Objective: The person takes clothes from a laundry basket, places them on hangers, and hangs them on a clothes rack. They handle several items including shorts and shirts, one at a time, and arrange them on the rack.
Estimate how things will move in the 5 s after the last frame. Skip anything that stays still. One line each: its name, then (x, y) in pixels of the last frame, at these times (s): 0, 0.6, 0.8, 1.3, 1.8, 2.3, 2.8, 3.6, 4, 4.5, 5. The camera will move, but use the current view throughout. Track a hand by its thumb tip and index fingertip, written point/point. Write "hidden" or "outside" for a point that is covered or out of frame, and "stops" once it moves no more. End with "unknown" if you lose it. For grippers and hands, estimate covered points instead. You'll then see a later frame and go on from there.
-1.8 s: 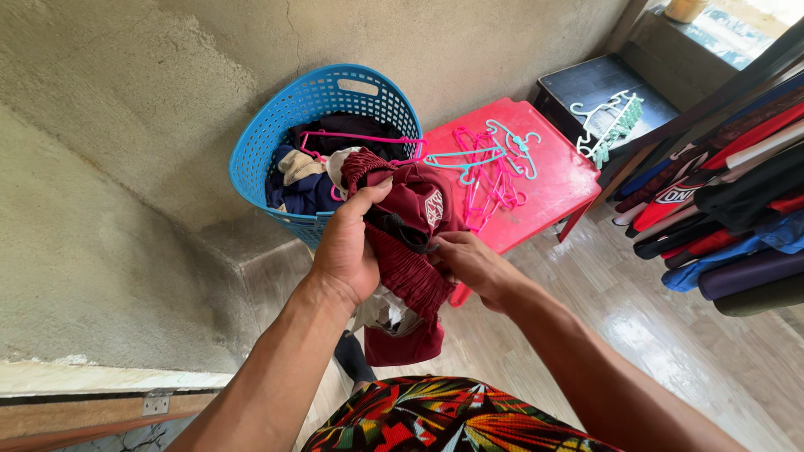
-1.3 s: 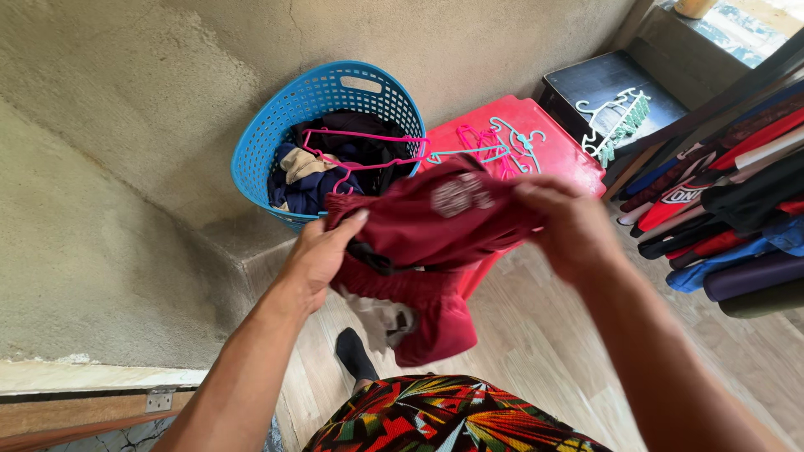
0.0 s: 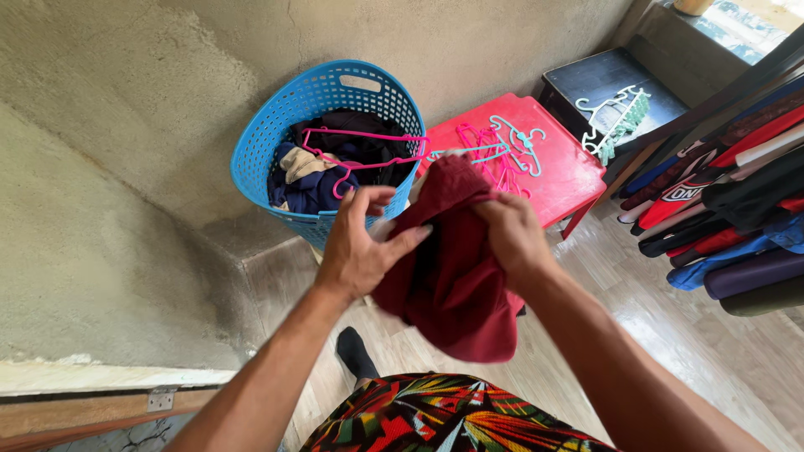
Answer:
maroon shorts: (452, 261) (447, 237) (454, 261) (449, 256) (417, 255) (405, 256) (417, 256) (416, 232) (429, 253) (419, 247) (423, 249)
left hand: (425, 233)/(392, 193) (376, 230)/(387, 225) (343, 205)/(365, 196) (323, 202)/(339, 193) (383, 190)/(399, 185) (331, 192)/(344, 183) (418, 182)/(416, 148) (340, 200)/(335, 181) (391, 205)/(402, 199) (391, 209)/(380, 179) (400, 218)/(395, 171)
right hand: (474, 200)/(459, 198) (512, 179)/(499, 174) (536, 203)/(525, 191) (619, 224)/(624, 213) (429, 244)/(428, 231) (486, 243)/(474, 239) (413, 254)/(394, 255) (503, 191)/(497, 186) (459, 196)/(450, 184) (444, 247)/(437, 230) (461, 231)/(443, 240)

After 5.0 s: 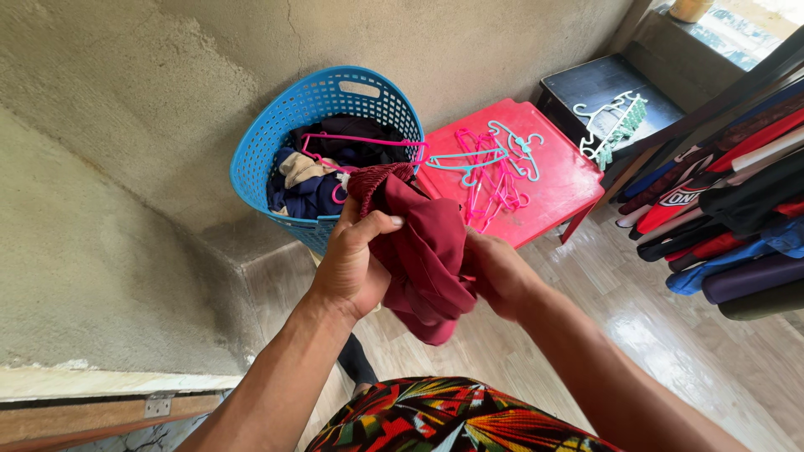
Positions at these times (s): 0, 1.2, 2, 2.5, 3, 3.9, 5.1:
maroon shorts: (421, 251) (423, 279) (421, 269) (434, 260) (441, 261) (413, 259) (416, 224)
left hand: (397, 221)/(392, 174) (409, 219)/(396, 206) (401, 216)/(396, 190) (386, 217)/(372, 194) (378, 196)/(369, 185) (332, 187)/(332, 184) (372, 202)/(364, 210)
right hand: (459, 233)/(441, 242) (431, 253)/(431, 223) (457, 274)/(465, 282) (534, 219)/(529, 216) (533, 223)/(532, 214) (528, 210)/(521, 214) (469, 208)/(456, 201)

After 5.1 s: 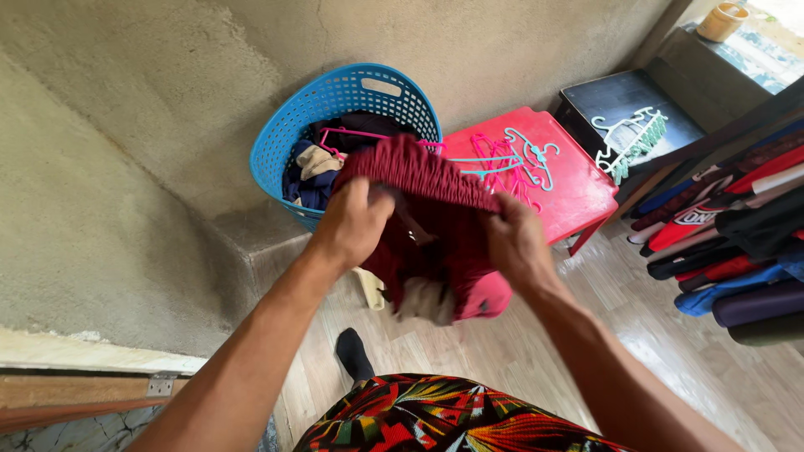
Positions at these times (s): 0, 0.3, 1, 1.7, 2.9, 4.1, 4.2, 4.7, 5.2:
maroon shorts: (430, 226) (453, 265) (473, 251) (399, 288) (456, 250) (337, 235) (325, 225) (320, 198) (328, 205)
large pink plastic hanger: (364, 137) (364, 137) (364, 137) (364, 137) (364, 137) (364, 137) (364, 137) (326, 81) (285, 48)
left hand: (388, 201)/(379, 209) (396, 227)/(397, 223) (445, 205)/(457, 209) (423, 234)/(454, 190) (374, 245)/(385, 239) (297, 167)/(306, 167) (293, 163)/(301, 165) (288, 148)/(293, 155) (313, 151)/(316, 158)
right hand: (484, 213)/(472, 205) (510, 187)/(501, 176) (520, 215)/(523, 202) (460, 259)/(472, 201) (535, 184)/(526, 170) (429, 199)/(431, 203) (421, 187)/(423, 190) (400, 178)/(400, 160) (418, 150)/(419, 150)

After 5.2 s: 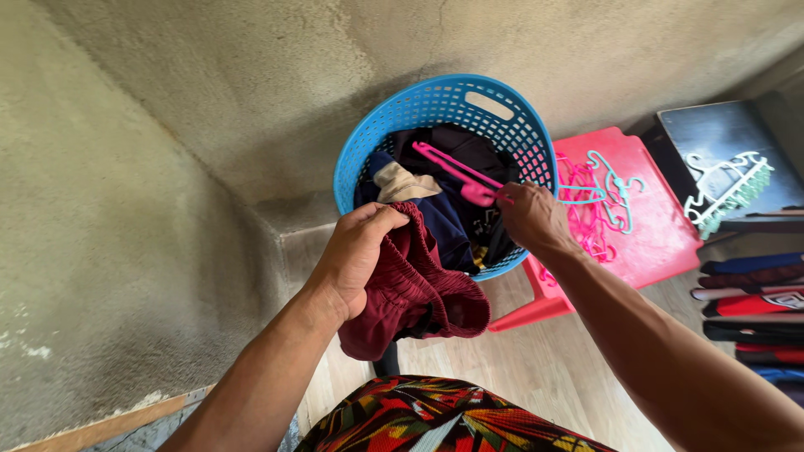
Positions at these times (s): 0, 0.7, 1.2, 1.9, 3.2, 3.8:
maroon shorts: (412, 286) (418, 318) (451, 375) (524, 384) (517, 420) outside
large pink plastic hanger: (475, 180) (559, 230) (709, 286) (609, 361) (618, 432) outside
left hand: (403, 214)/(405, 223) (421, 240)/(425, 247) (455, 283)/(461, 291) (552, 287)/(563, 290) (520, 302)/(475, 245) (577, 420)/(504, 393)
right hand: (501, 197)/(500, 194) (576, 264)/(572, 253) (724, 318)/(640, 320) (635, 372)/(590, 364) (572, 432)/(592, 442) (601, 414)/(626, 434)

